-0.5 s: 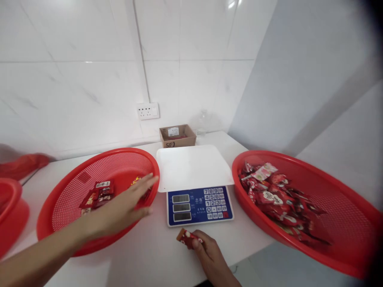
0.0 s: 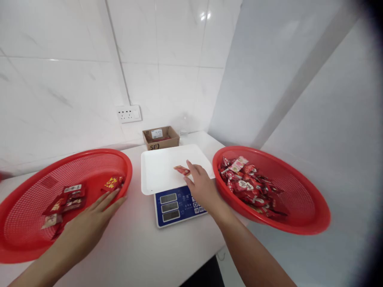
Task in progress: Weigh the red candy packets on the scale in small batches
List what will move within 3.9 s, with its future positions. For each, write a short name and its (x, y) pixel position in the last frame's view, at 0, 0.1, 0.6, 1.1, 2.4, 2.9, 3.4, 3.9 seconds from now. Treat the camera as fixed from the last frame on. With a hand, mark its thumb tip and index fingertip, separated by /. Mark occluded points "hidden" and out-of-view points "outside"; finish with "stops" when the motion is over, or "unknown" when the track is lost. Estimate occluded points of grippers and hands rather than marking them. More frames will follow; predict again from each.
right hand: (188, 175)/(185, 162) (192, 177)/(188, 162) (246, 192)/(242, 175) (254, 180)/(243, 168) (256, 197)/(262, 180) (266, 193)/(261, 188) (258, 186)/(255, 182) (254, 185)/(253, 184)

